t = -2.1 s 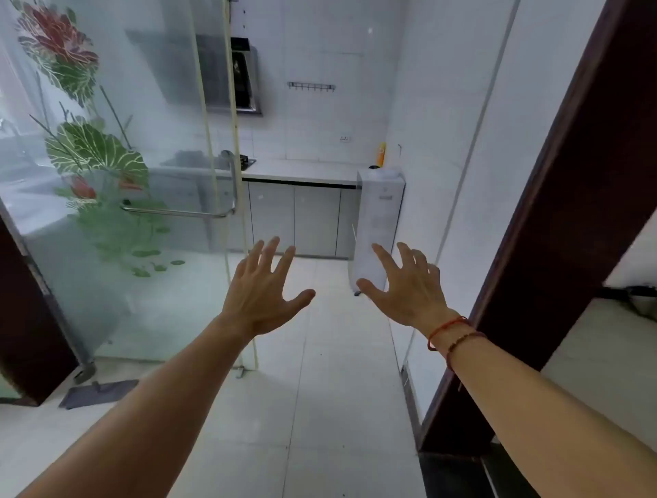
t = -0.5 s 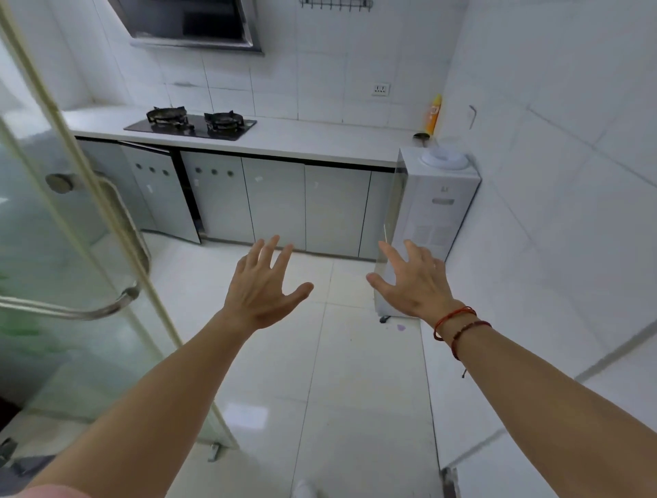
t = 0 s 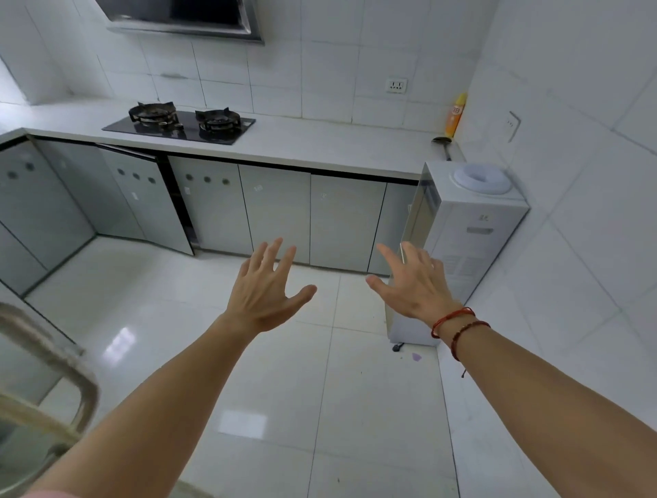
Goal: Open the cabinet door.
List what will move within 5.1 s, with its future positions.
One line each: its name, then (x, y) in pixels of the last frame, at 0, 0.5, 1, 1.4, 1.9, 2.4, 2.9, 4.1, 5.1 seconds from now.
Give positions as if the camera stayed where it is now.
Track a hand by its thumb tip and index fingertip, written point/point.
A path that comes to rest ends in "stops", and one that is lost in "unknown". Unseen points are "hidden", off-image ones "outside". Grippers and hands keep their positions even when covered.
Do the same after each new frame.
grey cabinet door: (277, 212) (277, 212) (277, 212) (277, 212) (277, 212) (277, 212) (277, 212) (271, 207) (264, 208)
grey cabinet door: (343, 224) (343, 224) (343, 224) (343, 224) (343, 224) (343, 224) (343, 224) (354, 225) (361, 231)
left hand: (312, 284)/(291, 245) (314, 212)/(297, 188) (313, 173)/(297, 157) (302, 161)/(291, 149) (289, 147)/(282, 140) (296, 144)/(288, 139) (298, 147)/(293, 157) (303, 159)/(302, 166) (285, 182)/(279, 184)
right hand: (371, 272)/(382, 243) (360, 205)/(368, 187) (349, 173)/(355, 161) (337, 162)/(344, 153) (321, 152)/(328, 145) (323, 150)/(329, 145) (319, 154)/(327, 157) (325, 160)/(326, 168) (319, 187)/(327, 190)

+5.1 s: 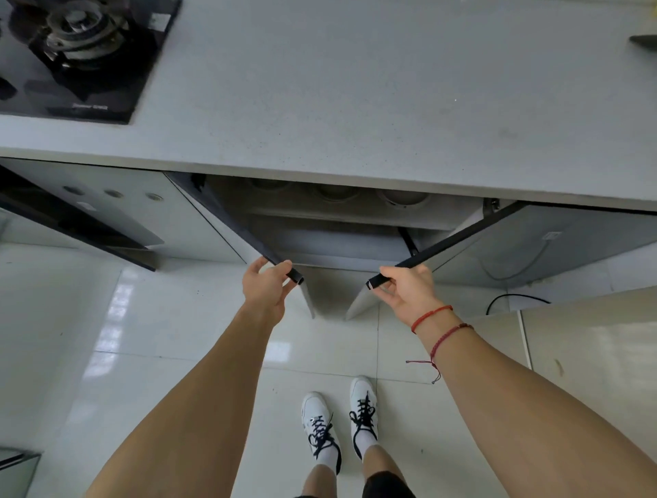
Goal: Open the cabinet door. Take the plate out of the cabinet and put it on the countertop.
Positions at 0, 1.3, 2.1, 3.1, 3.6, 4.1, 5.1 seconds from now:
grey cabinet door: (246, 244) (191, 277) (153, 288) stops
grey cabinet door: (431, 257) (480, 298) (479, 279) stops
left hand: (291, 266)/(275, 259) (168, 361)/(146, 358) (242, 308)/(206, 266) (236, 253)/(200, 226) (254, 217)/(235, 209) (252, 196)/(248, 195) (256, 190)/(253, 182)
right hand: (377, 272)/(393, 263) (511, 390)/(529, 370) (409, 299)/(427, 252) (315, 247)/(324, 205) (296, 218)/(307, 190) (290, 190)/(297, 186) (285, 185)/(284, 178)

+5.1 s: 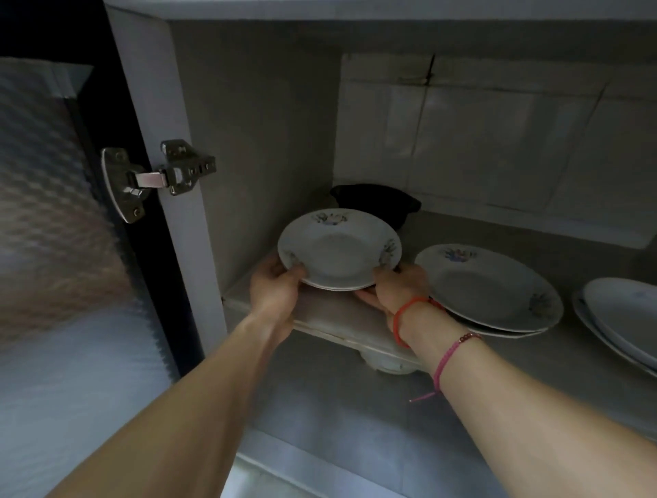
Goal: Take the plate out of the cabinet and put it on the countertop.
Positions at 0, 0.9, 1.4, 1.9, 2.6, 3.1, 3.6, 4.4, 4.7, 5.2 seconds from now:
small white plate with pink flowers: (340, 247) (348, 328) hidden hidden hidden hidden hidden outside outside outside
left hand: (303, 269)/(302, 255) (258, 336)/(268, 335) unknown
right hand: (366, 272)/(367, 257) (426, 338)/(404, 312) unknown

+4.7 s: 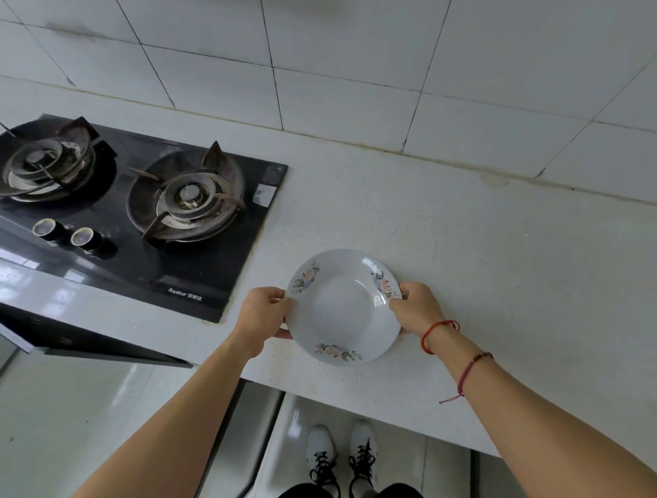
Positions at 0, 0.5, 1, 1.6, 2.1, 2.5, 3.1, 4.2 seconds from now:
small white plate with pink flowers: (343, 306) (340, 314) (340, 312) (341, 305) (352, 253) (359, 222) (359, 218) (360, 213)
left hand: (290, 302)/(297, 301) (287, 311)/(295, 310) (283, 316)/(283, 313) (279, 306)/(284, 301) (291, 252)/(301, 248) (305, 219)/(313, 216) (308, 213)/(316, 210) (328, 209)/(307, 192)
right hand: (392, 301)/(387, 308) (388, 308)/(381, 311) (388, 307)/(394, 298) (390, 294)/(396, 294) (402, 252)/(403, 246) (404, 219)/(405, 215) (401, 216)/(401, 216) (396, 206)/(411, 194)

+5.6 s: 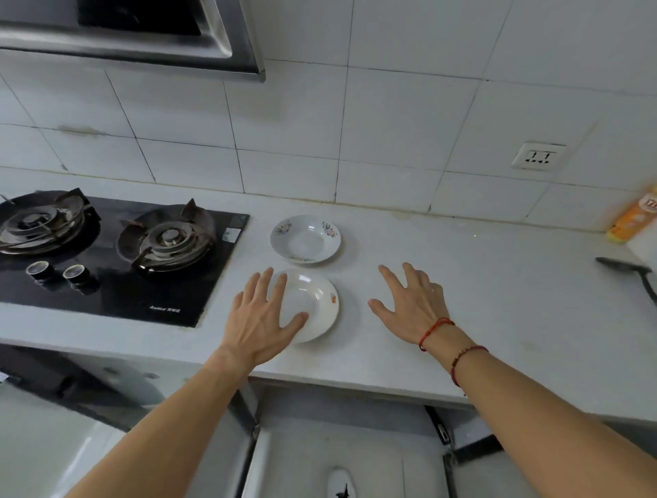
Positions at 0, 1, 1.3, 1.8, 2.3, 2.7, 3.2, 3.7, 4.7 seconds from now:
white plate with blue and pink flowers: hidden (366, 386) (366, 386) (366, 386) (362, 375) (362, 374) (362, 380) (366, 405) (419, 496)
scalloped white plate with red pattern: hidden hidden hidden (359, 382) (357, 373) (358, 372) (358, 380) (358, 415) hidden
left hand: (305, 313)/(281, 274) (342, 470)/(320, 425) (345, 430)/(325, 395) (344, 378)/(332, 359) (333, 348)/(338, 357) (336, 351)/(338, 349) (336, 356)/(340, 356) (333, 387)/(338, 383) (340, 475)/(346, 465)
right hand: (373, 298)/(384, 266) (430, 465)/(441, 427) (400, 435)/(411, 403) (384, 387)/(395, 369) (381, 358)/(383, 359) (381, 358)/(379, 358) (381, 360)/(380, 364) (385, 386)/(385, 388) (438, 472)/(441, 487)

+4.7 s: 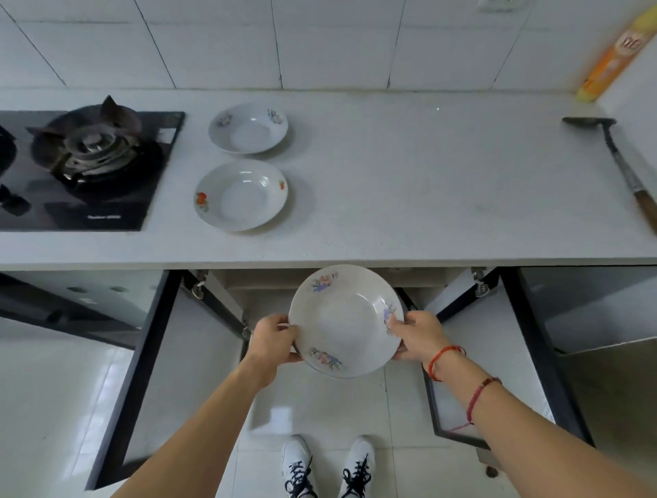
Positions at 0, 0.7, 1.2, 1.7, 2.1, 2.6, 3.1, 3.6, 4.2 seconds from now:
white plate with blue and pink flowers: (346, 320) (395, 266) (354, 180) (352, 151) (359, 143) (359, 143) (360, 142) (359, 128) (349, 64)
scalloped white plate with red pattern: hidden (364, 330) (357, 289) hidden hidden hidden hidden (349, 269) (349, 269)
left hand: (295, 332)/(300, 325) (317, 279)/(325, 284) (309, 225)/(313, 220) (312, 204)/(316, 201) (314, 199)/(321, 195) (313, 198)/(318, 192) (307, 188)/(308, 189) (305, 181)/(312, 178) (300, 131)/(309, 122)
right hand: (383, 318)/(388, 330) (413, 261)/(413, 274) (393, 206)/(394, 223) (387, 184)/(388, 198) (384, 176)/(388, 194) (383, 184)/(383, 191) (394, 181)/(396, 180) (398, 173)/(397, 175) (383, 124)/(381, 116)

